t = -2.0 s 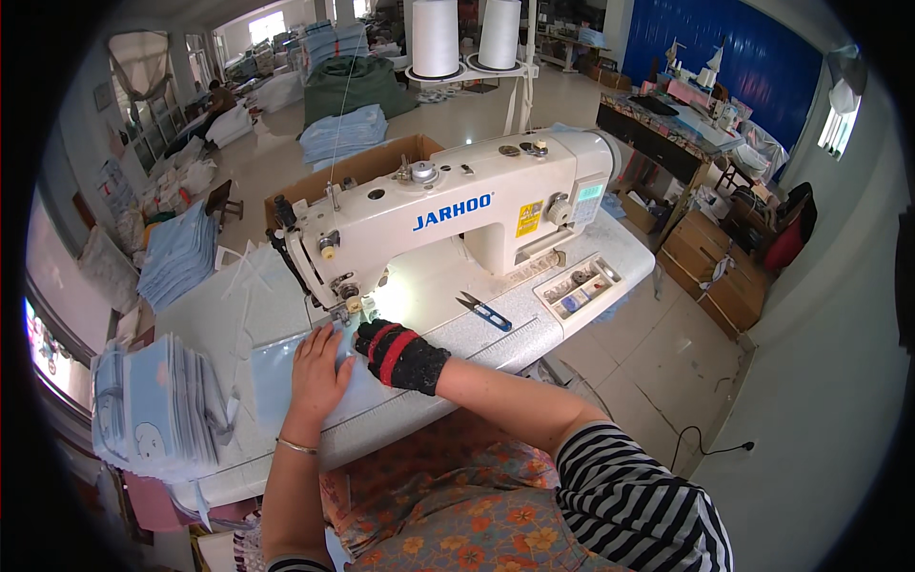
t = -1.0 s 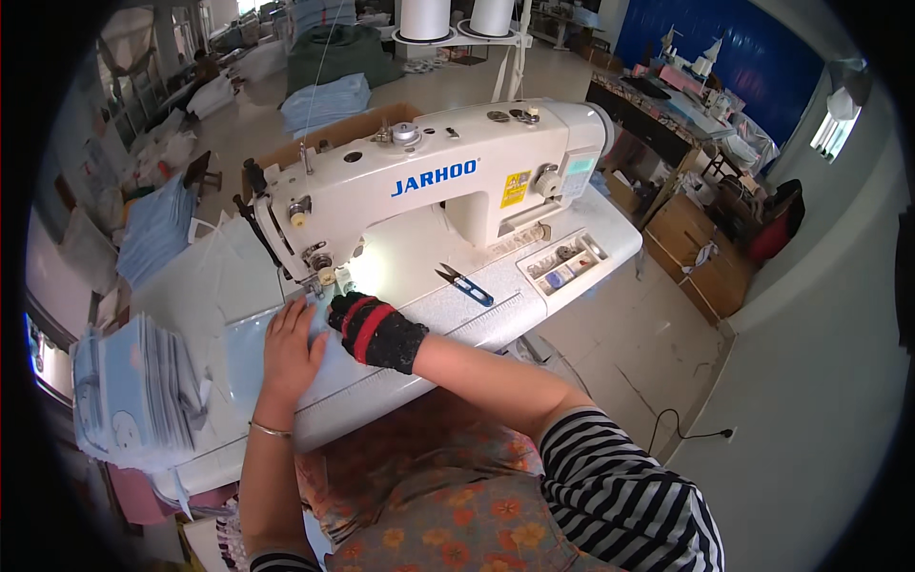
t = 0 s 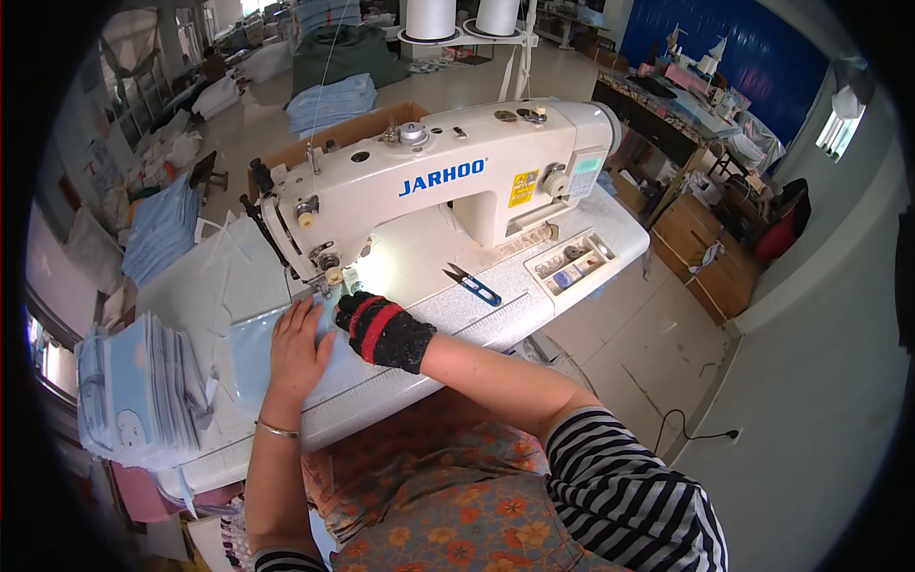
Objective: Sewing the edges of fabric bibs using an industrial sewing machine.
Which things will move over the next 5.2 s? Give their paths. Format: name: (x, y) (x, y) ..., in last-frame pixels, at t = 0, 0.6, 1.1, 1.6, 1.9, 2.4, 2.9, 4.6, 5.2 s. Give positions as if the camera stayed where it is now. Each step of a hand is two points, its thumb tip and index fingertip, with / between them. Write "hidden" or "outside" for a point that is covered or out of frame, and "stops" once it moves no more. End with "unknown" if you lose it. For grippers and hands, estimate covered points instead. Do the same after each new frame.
light blue glossy bib panel: (287, 353) (287, 355) (288, 354) (288, 354) (288, 354) (295, 348) (282, 358) (289, 339) (274, 304)
right hand: (349, 334)/(341, 323) (348, 335)/(341, 323) (347, 335)/(341, 322) (348, 335)/(341, 322) (349, 335)/(341, 321) (365, 314)/(352, 302) (372, 326)/(352, 322) (366, 335)/(349, 326) (364, 340)/(345, 322)

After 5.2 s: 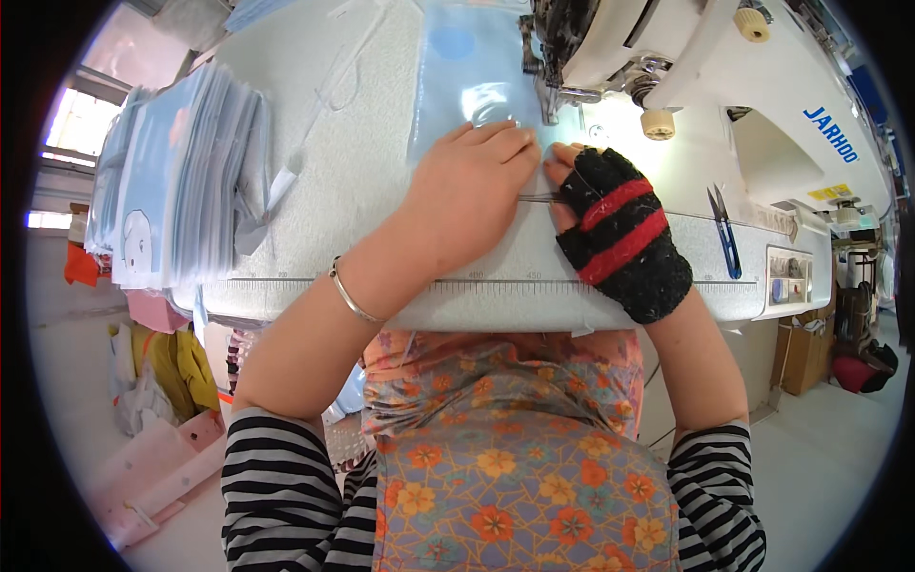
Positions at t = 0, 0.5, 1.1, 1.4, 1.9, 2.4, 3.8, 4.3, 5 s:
light blue glossy bib panel: (476, 93) (470, 64) (442, 160) (446, 163) (442, 115) (441, 64) (343, 375) stops
light blue bib panel with white cartoon: (157, 177) (157, 177) (157, 177) (157, 177) (157, 177) (157, 177) (150, 198) (159, 169) (396, 170)
left hand: (511, 181)/(531, 150) (511, 146)/(530, 122) (537, 214)/(543, 150) (545, 215)/(544, 152) (520, 188)/(534, 153) (479, 111)/(480, 84) (170, 189)/(155, 180) (179, 178)/(172, 169) (416, 231)/(430, 184)
right hand: (566, 206)/(553, 168) (565, 198)/(553, 161) (575, 179)/(552, 144) (577, 184)/(553, 148) (579, 193)/(554, 161) (582, 180)/(561, 158) (599, 167)/(583, 154) (592, 173)/(574, 158) (590, 193)/(570, 171)

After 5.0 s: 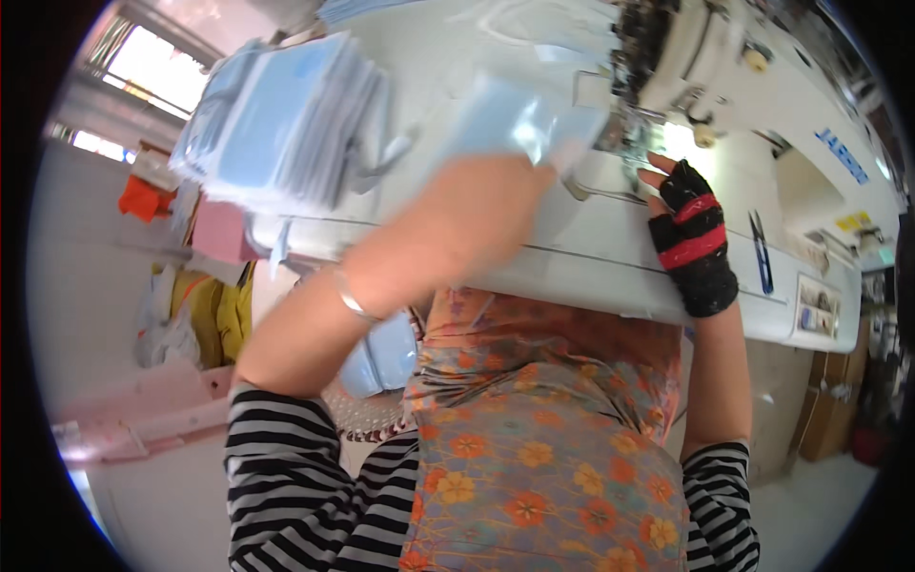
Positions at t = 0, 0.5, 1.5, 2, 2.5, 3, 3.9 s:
light blue bib panel with white cartoon: (508, 150) (543, 230) (555, 222) (566, 188) (570, 119) (564, 92) (541, 168)
left hand: (517, 200)/(532, 168) (606, 199)/(612, 182) (617, 189)/(622, 156) (604, 220)/(623, 177) (596, 181)/(614, 166) (589, 148)/(613, 138) (609, 205)/(617, 167)
right hand: (655, 204)/(641, 182) (634, 249)/(617, 223) (650, 206)/(633, 173) (648, 229)/(630, 201) (648, 219)/(626, 180) (640, 203)/(623, 165) (647, 202)/(631, 174)

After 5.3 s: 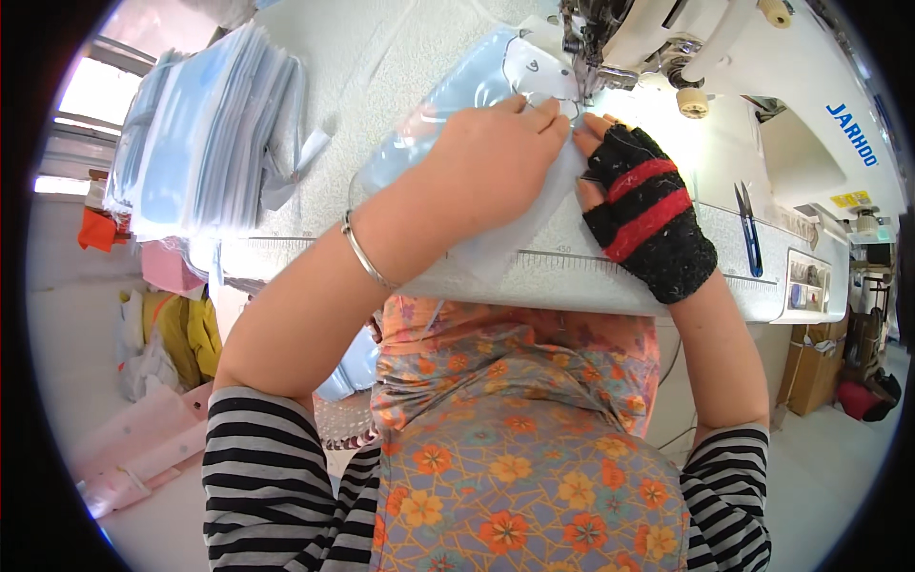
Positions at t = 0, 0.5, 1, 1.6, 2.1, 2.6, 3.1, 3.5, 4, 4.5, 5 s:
light blue bib panel with white cartoon: (469, 150) (520, 132) (528, 70) (524, 40) (490, 89) (486, 151) (492, 77) (485, 49) (437, 172) (172, 281) (302, 355)
left hand: (536, 156)/(554, 120) (561, 201)/(569, 161) (540, 153)/(574, 127) (540, 119)/(563, 94) (544, 172)/(554, 134) (561, 196)/(578, 145) (546, 148)/(568, 126) (512, 91)/(523, 74) (438, 232)/(448, 211) (189, 337)/(175, 312) (312, 370)/(303, 355)
right hand: (593, 183)/(584, 134) (606, 180)/(590, 148) (601, 188)/(588, 144) (597, 185)/(586, 137) (600, 165)/(597, 122) (610, 177)/(587, 140) (612, 178)/(590, 142) (614, 168)/(594, 144) (620, 162)/(599, 143) (433, 176)/(390, 135) (450, 44)/(420, 25)

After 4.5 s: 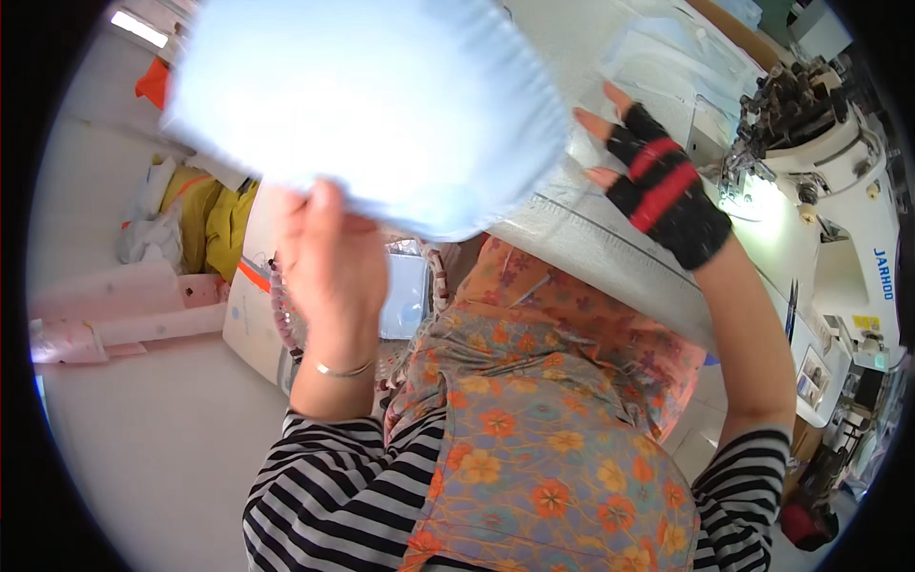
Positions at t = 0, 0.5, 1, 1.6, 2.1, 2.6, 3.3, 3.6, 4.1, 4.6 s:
light blue bib panel with white cartoon: (365, 112) (344, 279) (354, 293) (354, 293) (354, 293) hidden hidden hidden hidden hidden
light blue bib panel with translucent border: outside outside outside outside outside (634, 217) (632, 221) (630, 222) (630, 234) (629, 232)
left hand: (312, 190)/(309, 154) (346, 297)/(343, 279) (378, 44)/(375, 11) (408, 18)/(402, 8) outside (668, 258)/(664, 233) (678, 218)/(695, 197) (683, 223)/(698, 193) (681, 226)/(694, 211) (680, 220)/(697, 204)
right hand: (605, 170)/(590, 118) (659, 78)/(644, 49) (702, 278)/(702, 246) (690, 274)/(691, 246) (690, 276)/(694, 250) (698, 276)/(693, 249) (687, 277)/(692, 244) (690, 276)/(700, 236) (691, 246)/(693, 229) (689, 243)/(689, 231)

